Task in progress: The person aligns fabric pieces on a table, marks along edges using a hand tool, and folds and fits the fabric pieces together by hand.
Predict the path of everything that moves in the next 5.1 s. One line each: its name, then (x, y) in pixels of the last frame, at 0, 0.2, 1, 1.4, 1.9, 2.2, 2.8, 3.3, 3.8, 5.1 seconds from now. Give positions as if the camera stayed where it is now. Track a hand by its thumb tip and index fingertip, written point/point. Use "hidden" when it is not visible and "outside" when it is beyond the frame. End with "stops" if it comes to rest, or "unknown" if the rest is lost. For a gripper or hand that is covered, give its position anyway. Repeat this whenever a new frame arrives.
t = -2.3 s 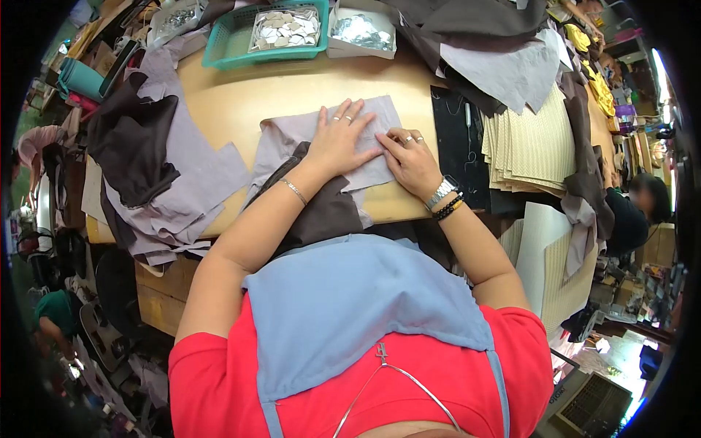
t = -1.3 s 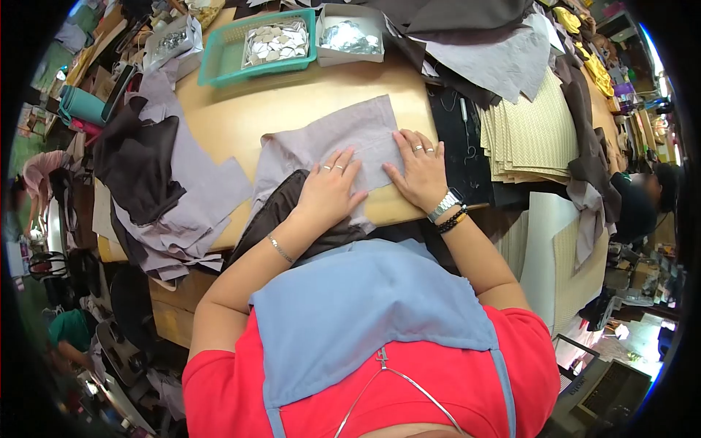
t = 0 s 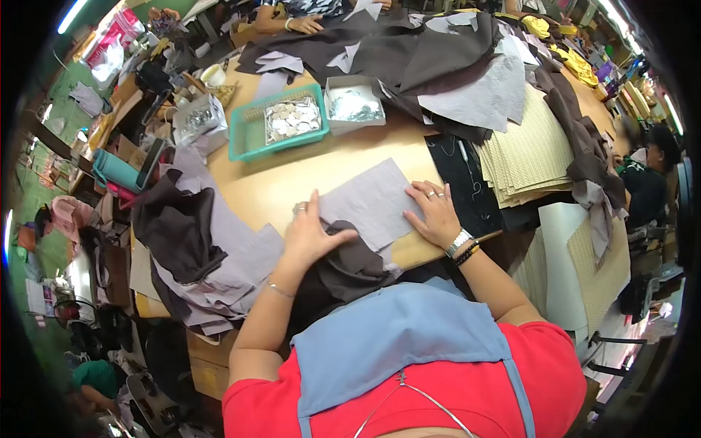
dark brown and lilac fabric piece: (348, 243) (355, 240) (339, 148) (319, 161) (315, 174) (325, 174) (353, 182) (346, 179) (339, 199) (335, 191)
left hand: (342, 226)/(316, 199) (349, 216)/(342, 201) (193, 217)/(202, 210) (346, 224)/(347, 192) (309, 186)/(320, 181) (322, 206)/(330, 196) (379, 228)/(377, 213) (385, 257)/(406, 242) (276, 237)/(279, 239) (354, 223)/(356, 206)
right hand: (408, 214)/(411, 191) (414, 207)/(419, 182) (432, 139)/(437, 116) (384, 230)/(396, 204) (380, 240)/(385, 191) (382, 220)/(385, 185) (407, 232)/(397, 194) (377, 267)/(355, 253) (382, 242)/(383, 220) (383, 226)/(385, 217)

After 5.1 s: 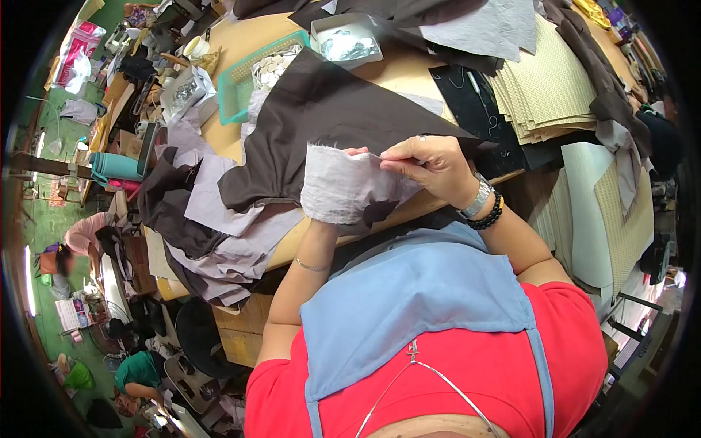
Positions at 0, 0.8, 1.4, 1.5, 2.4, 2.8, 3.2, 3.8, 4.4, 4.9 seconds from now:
dark brown and lilac fabric piece: (329, 137) (332, 140) (329, 141) (325, 134) (329, 129) (330, 134) (322, 136) (310, 153) (155, 191) (358, 183)
left hand: (355, 169)/(357, 150) (302, 158)/(312, 159) (304, 157)/(312, 161) (319, 161)/(321, 153) (304, 145)/(334, 140) (306, 149)/(339, 144) (388, 193)/(391, 174) (257, 158)/(256, 133) (60, 249)/(47, 205) (387, 165)/(362, 128)
right hand: (387, 170)/(388, 159) (392, 171)/(394, 151) (383, 180)/(391, 154) (385, 179)/(396, 158) (402, 187)/(412, 167) (391, 199)/(394, 175) (374, 197)/(370, 183) (342, 156)/(310, 111) (189, 247)/(154, 225) (434, 122)/(446, 105)

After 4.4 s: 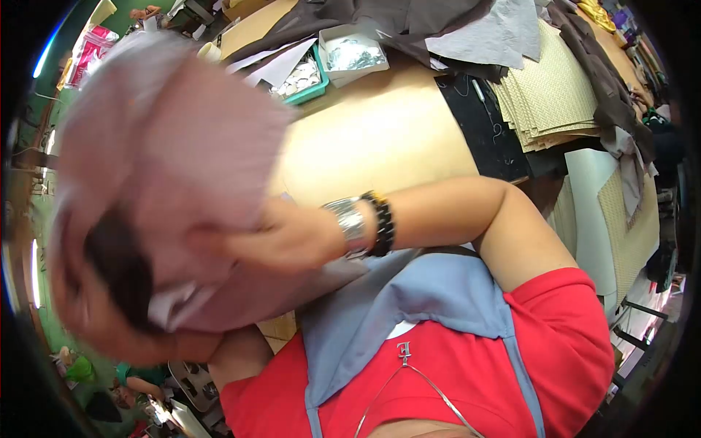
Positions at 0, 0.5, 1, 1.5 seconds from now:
dark brown and lilac fabric piece: (170, 192) (364, 190) (356, 189) (365, 196)
left hand: (76, 240)/(65, 200) (392, 172)/(369, 136) (363, 201)/(332, 147) (372, 171)/(354, 154)
right hand: (200, 244)/(168, 223) (439, 131)/(451, 113) (428, 150)/(444, 105) (441, 132)/(445, 93)

